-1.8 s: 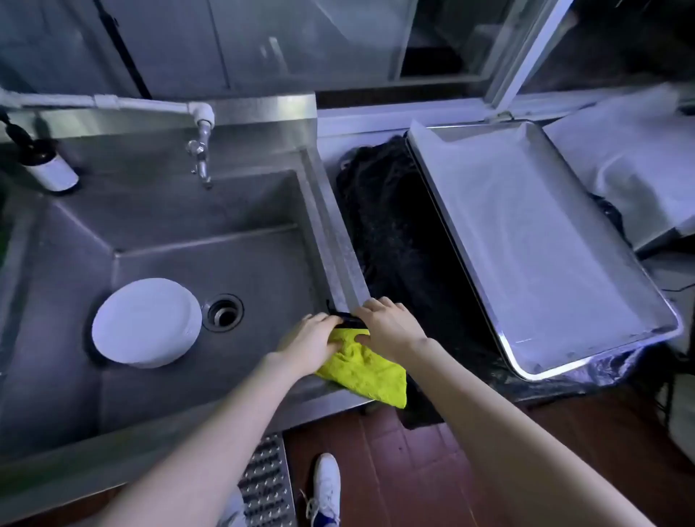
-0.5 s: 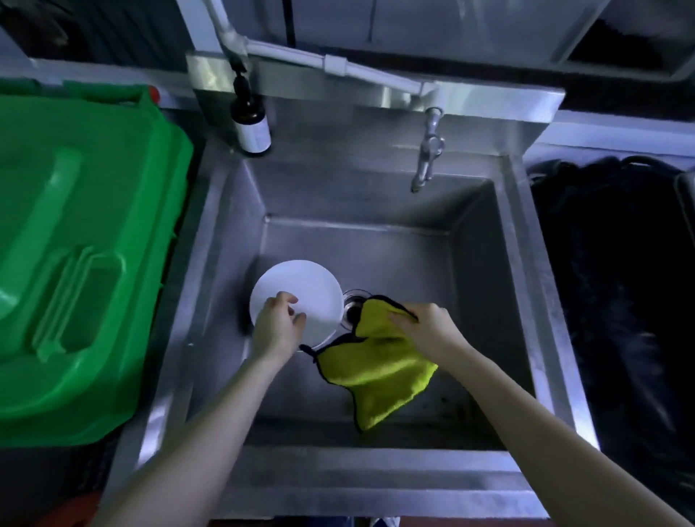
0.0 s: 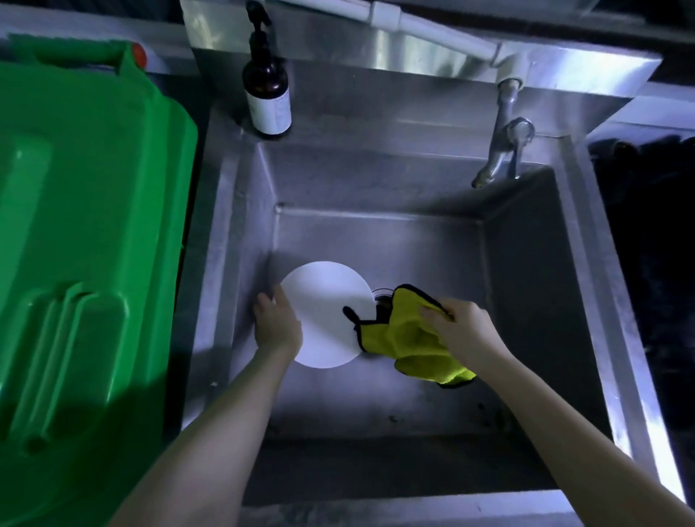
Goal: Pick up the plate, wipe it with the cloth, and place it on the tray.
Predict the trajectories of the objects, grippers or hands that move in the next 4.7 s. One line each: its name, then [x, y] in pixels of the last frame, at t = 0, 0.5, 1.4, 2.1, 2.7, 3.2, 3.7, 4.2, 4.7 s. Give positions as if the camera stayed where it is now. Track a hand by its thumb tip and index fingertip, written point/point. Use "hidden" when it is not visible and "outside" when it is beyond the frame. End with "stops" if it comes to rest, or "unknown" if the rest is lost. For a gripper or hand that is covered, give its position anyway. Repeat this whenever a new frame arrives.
yellow and gray cloth: [415, 339] [431, 345] [555, 324] [600, 307] [648, 283] outside outside [673, 295] outside
white round plate: [324, 314] [324, 318] [402, 316] [562, 273] [606, 249] outside outside outside outside
left hand: [291, 318]/[273, 288] [292, 333]/[268, 310] [352, 326]/[327, 279] [491, 267]/[486, 224] [488, 215]/[526, 152] [611, 170]/[662, 71] [694, 116]/outside outside outside
right hand: [425, 308]/[439, 327] [442, 308]/[460, 329] [551, 266]/[560, 293] [570, 409]/[519, 358] [586, 405]/[528, 338] [633, 351]/[572, 263] outside/[670, 111] outside outside

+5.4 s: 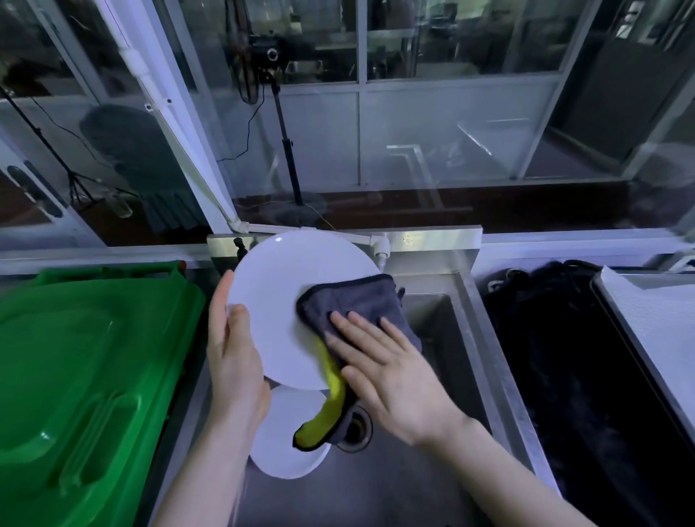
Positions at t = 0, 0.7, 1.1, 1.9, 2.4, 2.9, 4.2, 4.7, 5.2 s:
yellow and gray cloth: [353, 331] [359, 339] [361, 322] [382, 391] [401, 365] [380, 409] [388, 387] [392, 385] [360, 393]
white round plate: [306, 310] [322, 327] [336, 326] [336, 324] [335, 356] [335, 342] [329, 336] [325, 377] [336, 335]
left hand: [240, 301]/[233, 268] [250, 303]/[261, 272] [278, 306]/[283, 280] [291, 311]/[272, 272] [311, 315]/[326, 275] [297, 307]/[300, 265] [274, 306]/[282, 289] [332, 318]/[340, 290] [278, 307]/[291, 309]
right hand: [346, 366]/[328, 330] [364, 376]/[339, 340] [310, 370]/[288, 333] [392, 318]/[393, 310] [369, 300]/[377, 303] [388, 317]/[386, 301] [389, 334]/[382, 330] [350, 316]/[368, 321] [392, 306]/[389, 307]

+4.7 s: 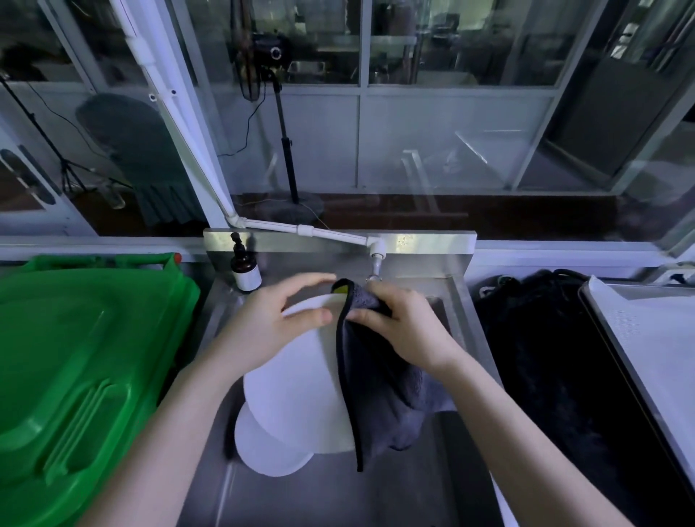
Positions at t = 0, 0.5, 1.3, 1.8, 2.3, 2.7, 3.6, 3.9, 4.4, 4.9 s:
yellow and gray cloth: [386, 380] [353, 388] [366, 382] [361, 378] [389, 372] [349, 392] [335, 402] [350, 361] [347, 359] [337, 363]
white round plate: [320, 369] [332, 330] [320, 329] [332, 317] [317, 353] [332, 320] [310, 336] [315, 330] [324, 322] [331, 321]
left hand: [329, 312]/[338, 285] [276, 300]/[289, 303] [284, 274]/[275, 296] [274, 291]/[281, 279] [320, 297]/[324, 283] [280, 294]/[290, 282] [306, 309]/[288, 300] [286, 313]/[277, 296] [274, 287]/[291, 271] [281, 299]/[294, 269]
right hand: [346, 311]/[364, 317] [388, 304]/[384, 305] [379, 295]/[381, 302] [395, 304]/[384, 303] [349, 304]/[361, 312] [391, 303]/[385, 308] [349, 377]/[335, 345] [327, 387]/[315, 349] [292, 348]/[284, 303] [301, 314]/[294, 274]

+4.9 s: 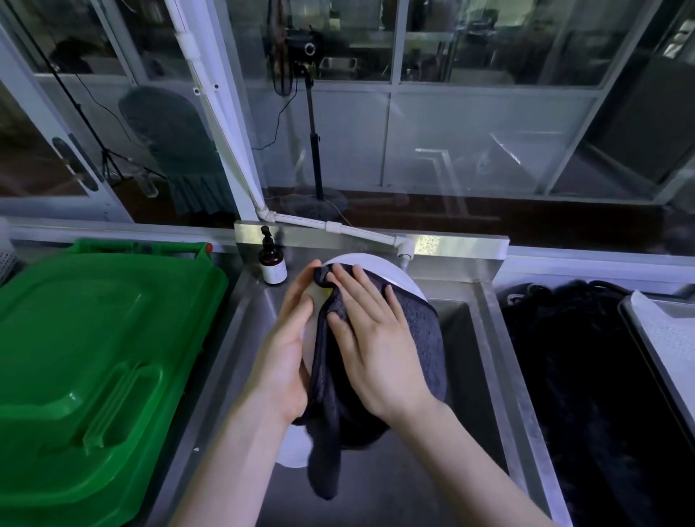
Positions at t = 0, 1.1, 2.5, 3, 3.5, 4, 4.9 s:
yellow and gray cloth: [369, 364] [357, 393] [357, 411] [358, 380] [351, 399] [357, 353] [371, 384]
white round plate: [364, 321] [345, 321] [341, 299] [344, 300] [342, 302] [346, 305] [350, 314]
left hand: [315, 296]/[330, 267] [306, 302]/[300, 256] [281, 272]/[263, 248] [283, 275]/[270, 243] [291, 279]/[279, 244] [300, 285]/[290, 250] [296, 279]/[284, 256]
right hand: [336, 312]/[329, 271] [371, 295]/[371, 257] [378, 371]/[378, 330] [365, 335]/[364, 296] [348, 350]/[346, 305] [332, 345]/[327, 300] [408, 342]/[393, 318]

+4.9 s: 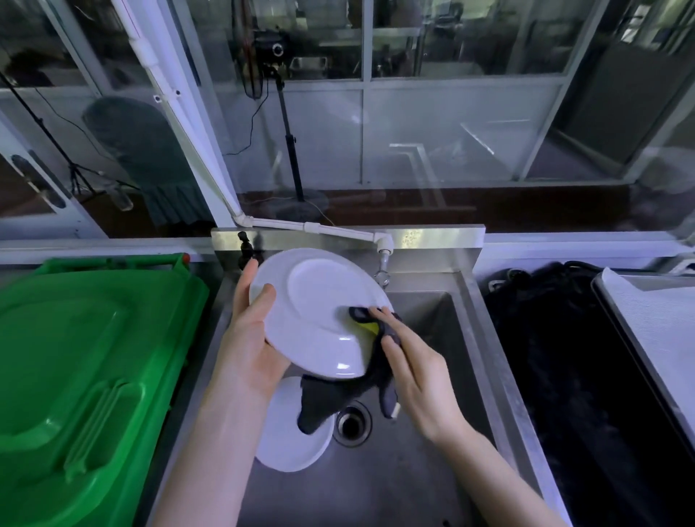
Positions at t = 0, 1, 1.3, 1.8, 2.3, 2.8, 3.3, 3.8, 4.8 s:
yellow and gray cloth: [353, 380] [502, 407] [601, 452] outside outside outside outside outside [424, 385]
white round plate: [321, 313] [420, 315] [481, 348] [653, 408] outside outside outside outside outside
left hand: [271, 282]/[257, 260] [359, 306]/[366, 283] [418, 310]/[433, 292] [576, 351]/[592, 337] outside [672, 350]/outside [682, 363]/[672, 344] [568, 339]/[588, 335] [294, 415]/[281, 394]
right hand: [387, 336]/[371, 314] [496, 313]/[510, 337] [580, 332]/[584, 331] outside outside outside outside outside [408, 346]/[400, 344]

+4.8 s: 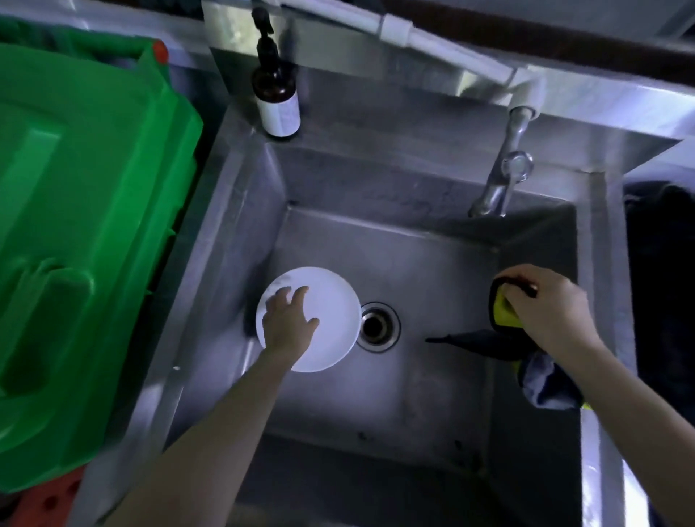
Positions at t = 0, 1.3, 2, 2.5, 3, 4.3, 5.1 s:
yellow and gray cloth: [521, 348] [539, 361] outside outside outside outside outside
white round plate: [308, 318] [314, 337] [590, 326] [691, 348] [665, 329] outside outside
left hand: [316, 318]/[302, 288] [298, 337]/[283, 320] [508, 284]/[541, 289] [595, 304]/[650, 309] [524, 303]/[567, 303] outside [693, 218]/[657, 259]
right hand: [511, 286]/[496, 278] [522, 290]/[506, 276] [642, 405]/[642, 339] outside outside unknown

